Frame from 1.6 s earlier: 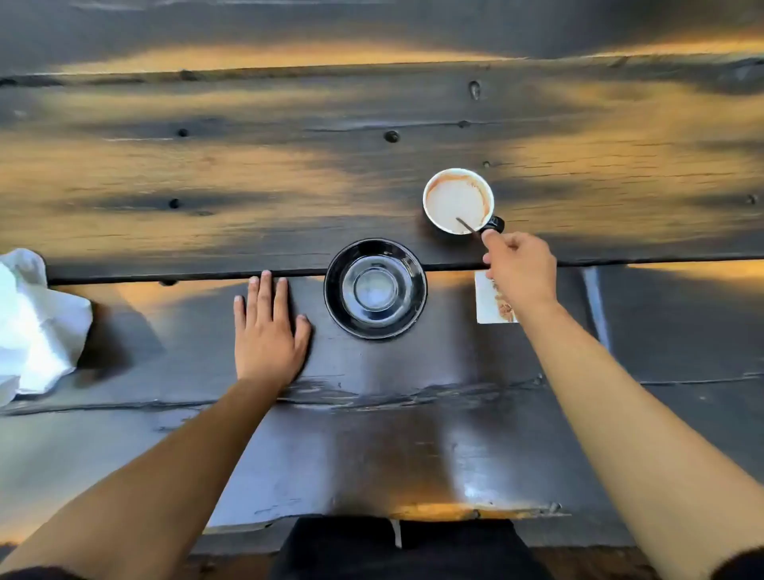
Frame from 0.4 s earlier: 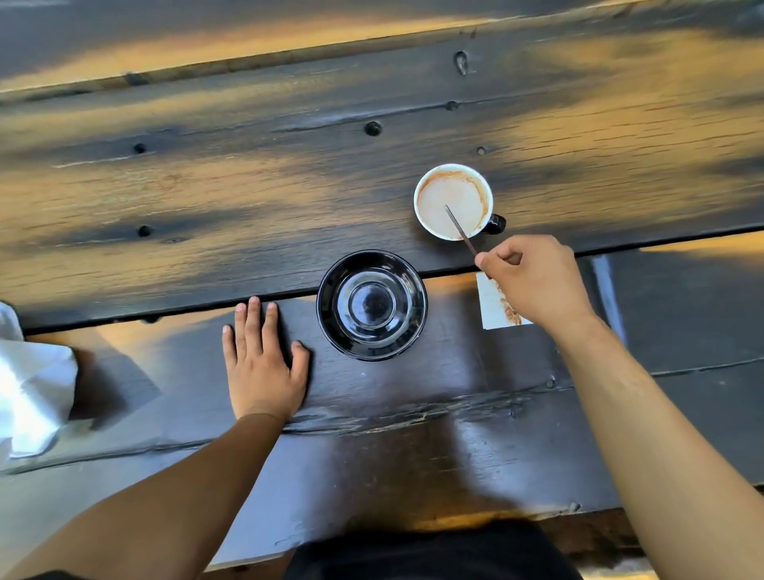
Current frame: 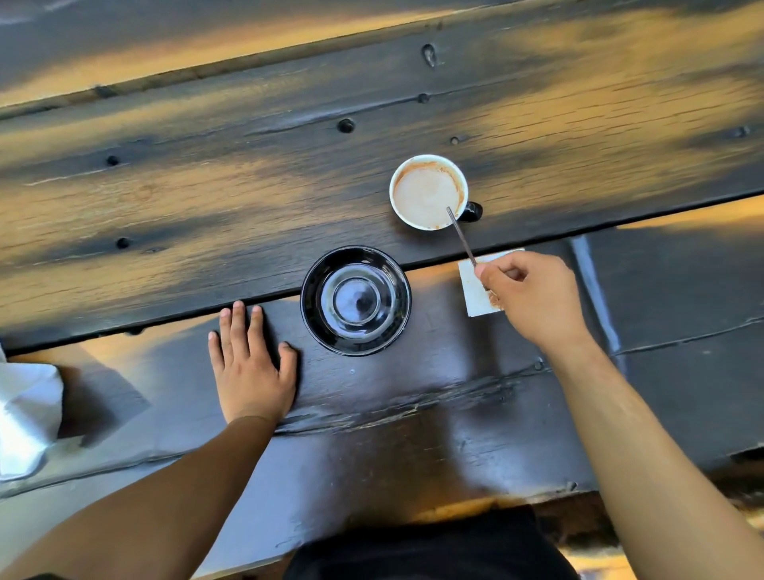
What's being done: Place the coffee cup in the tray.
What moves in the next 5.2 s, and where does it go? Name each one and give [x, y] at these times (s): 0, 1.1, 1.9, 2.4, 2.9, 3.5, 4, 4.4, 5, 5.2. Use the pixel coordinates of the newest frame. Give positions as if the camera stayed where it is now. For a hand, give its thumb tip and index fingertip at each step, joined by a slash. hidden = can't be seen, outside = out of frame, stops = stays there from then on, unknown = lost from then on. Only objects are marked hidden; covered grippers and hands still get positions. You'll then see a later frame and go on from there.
black coffee cup with white interior: [429, 194] [429, 194] [424, 197] [368, 251] [352, 289] [353, 294] stops
thin metal stirring spoon: [463, 238] [473, 310] stops
left hand: [278, 345]/[250, 311] [278, 345]/[249, 311] [279, 344]/[249, 311] [280, 344]/[250, 310] [280, 343]/[250, 310] [279, 344]/[250, 310] [279, 344]/[250, 310] [280, 343]/[250, 310] [307, 447]/[283, 411] [311, 518]/[291, 474]
right hand: [481, 265]/[483, 282] [506, 226]/[490, 225] [464, 209]/[474, 234] [416, 251]/[430, 276] [395, 275]/[417, 299] [394, 281]/[415, 302] [394, 284]/[403, 307] [420, 270]/[410, 257] [437, 418]/[428, 372] [445, 446]/[432, 392]

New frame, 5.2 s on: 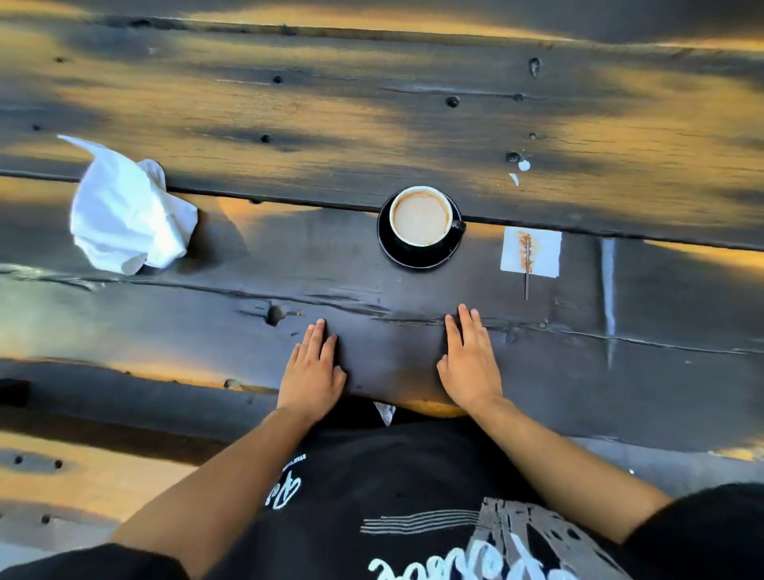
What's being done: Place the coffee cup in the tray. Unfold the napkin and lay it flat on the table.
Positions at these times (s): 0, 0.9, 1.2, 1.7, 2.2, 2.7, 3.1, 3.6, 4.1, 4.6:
white cloth napkin: [128, 213] [128, 213] [128, 213] [128, 213] [134, 215] [151, 229] [147, 229] [117, 223] [108, 217] [133, 182]
left hand: [337, 369]/[328, 339] [199, 401]/[191, 411] [174, 396]/[161, 408] [106, 348]/[98, 362] [42, 234]/[39, 246] [96, 166]/[130, 153] [98, 159]/[97, 160] outside outside outside
right hand: [450, 356]/[453, 315] [346, 415]/[341, 418] [323, 399]/[319, 407] [253, 355]/[250, 365] [154, 263]/[162, 275] [146, 208]/[171, 199] [177, 211]/[187, 205] [161, 221]/[151, 203] [150, 202]/[144, 206] [184, 106]/[199, 139]

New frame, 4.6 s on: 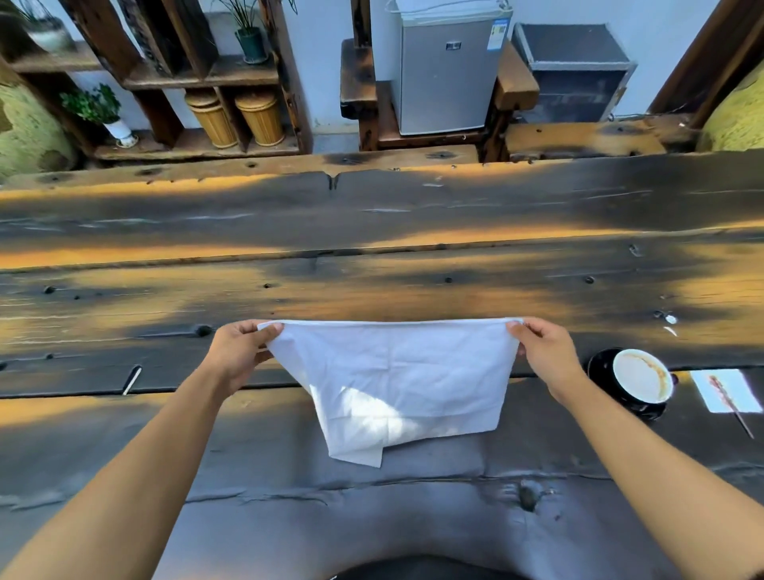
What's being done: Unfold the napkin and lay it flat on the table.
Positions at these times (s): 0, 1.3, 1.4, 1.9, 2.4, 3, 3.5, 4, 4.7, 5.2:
white cloth napkin: [394, 380] [387, 370] [389, 377] [388, 395] [387, 394] [391, 391] [395, 396] [392, 399] stops
left hand: [280, 330]/[282, 334] [282, 443]/[276, 438] [284, 460]/[276, 461] [277, 480]/[268, 491] [293, 407]/[289, 399] [310, 346]/[309, 326] stops
right hand: [510, 322]/[511, 343] [495, 447]/[499, 438] [495, 467]/[502, 459] [500, 482]/[503, 485] [417, 399]/[419, 387] [313, 335]/[314, 322] [349, 340]/[359, 318] [433, 330]/[454, 316] [422, 343]/[433, 322] [347, 342]/[359, 317]

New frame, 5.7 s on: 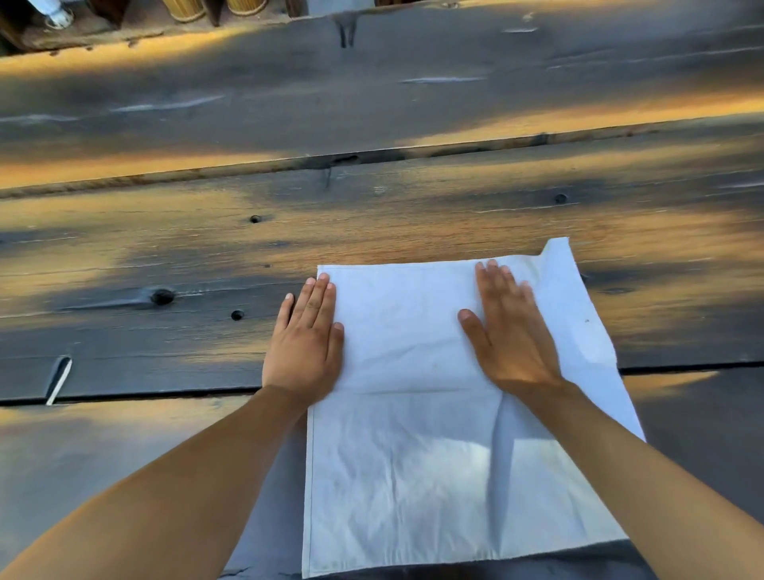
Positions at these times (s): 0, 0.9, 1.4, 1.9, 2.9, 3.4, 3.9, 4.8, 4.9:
white cloth napkin: [460, 395] [481, 403] [475, 405] [485, 406] [482, 403] [482, 405] [482, 406] [489, 417] [487, 416]
left hand: [333, 322]/[327, 283] [362, 385]/[346, 338] [370, 399]/[343, 350] [371, 398]/[344, 351] [364, 466]/[342, 412] [368, 469]/[343, 411] [368, 470]/[344, 412] outside/[326, 561] outside/[326, 562]
right hand: [475, 311]/[489, 270] [430, 362]/[438, 315] [528, 384]/[534, 339] [382, 394]/[379, 349] [379, 477]/[377, 423] [548, 452]/[561, 404] [507, 471]/[512, 418] outside/[691, 567] [713, 579]/[693, 568]

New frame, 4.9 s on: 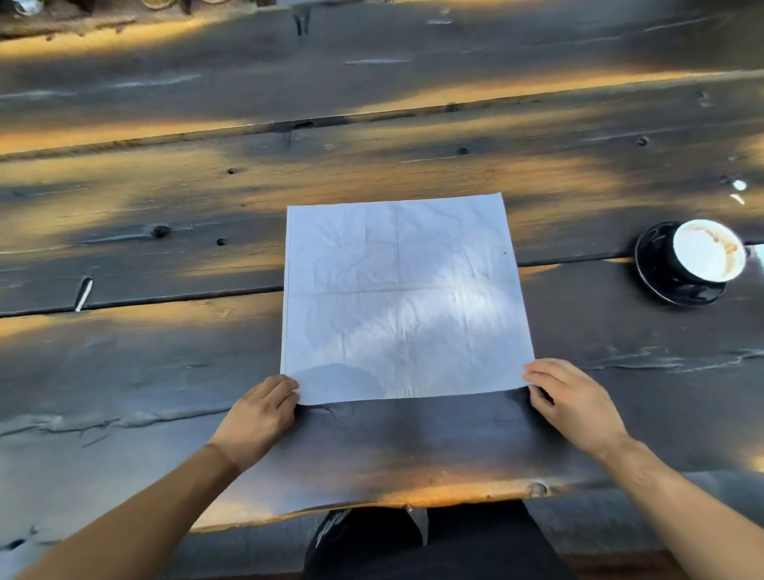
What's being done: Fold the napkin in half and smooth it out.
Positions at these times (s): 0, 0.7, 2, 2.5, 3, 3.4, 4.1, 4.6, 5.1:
white cloth napkin: [400, 294] [409, 298] [414, 309] stops
left hand: [291, 402]/[292, 397] [274, 380]/[278, 384] [286, 283]/[289, 297] [290, 273]/[291, 290] [311, 303]/[309, 297] [324, 312]/[313, 286] stops
right hand: [541, 384]/[530, 379] [556, 365]/[541, 362] [532, 246]/[524, 262] [528, 248]/[525, 264] [439, 272]/[435, 264] [337, 313]/[329, 288] [464, 278]/[476, 251] [368, 327]/[367, 294] [466, 303]/[482, 273]

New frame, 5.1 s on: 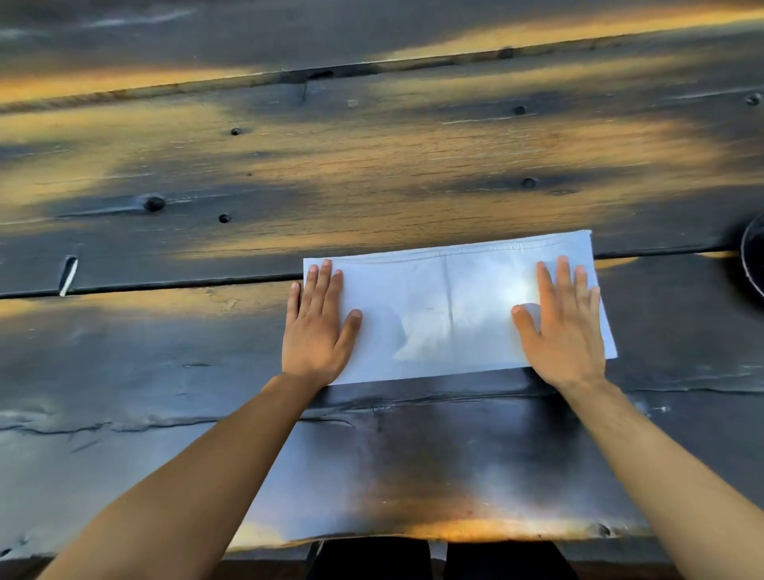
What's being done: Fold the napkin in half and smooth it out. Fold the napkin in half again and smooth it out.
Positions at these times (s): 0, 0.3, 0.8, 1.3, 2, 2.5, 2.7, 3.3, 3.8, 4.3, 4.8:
white cloth napkin: [452, 310] [453, 310] [453, 311] [433, 312] [375, 337] [369, 343] [370, 346] [343, 412] [359, 465] [354, 420] [354, 409]
left hand: [346, 306]/[334, 272] [352, 340]/[339, 304] [356, 347]/[336, 304] [341, 326]/[318, 294] [414, 491]/[409, 480] [397, 483]/[396, 488] [404, 482]/[400, 489] [287, 503]/[297, 522] [282, 477]/[295, 485] [264, 386]/[280, 399] [267, 364]/[280, 382]
right hand: [519, 304]/[538, 266] [363, 336]/[363, 297] [536, 324]/[547, 285] [547, 366]/[544, 343] [458, 447]/[431, 422] [445, 452]/[421, 437] [438, 472]/[416, 459] [470, 478]/[461, 471] [431, 424]/[420, 416] [395, 334]/[392, 339] [389, 318]/[394, 328]

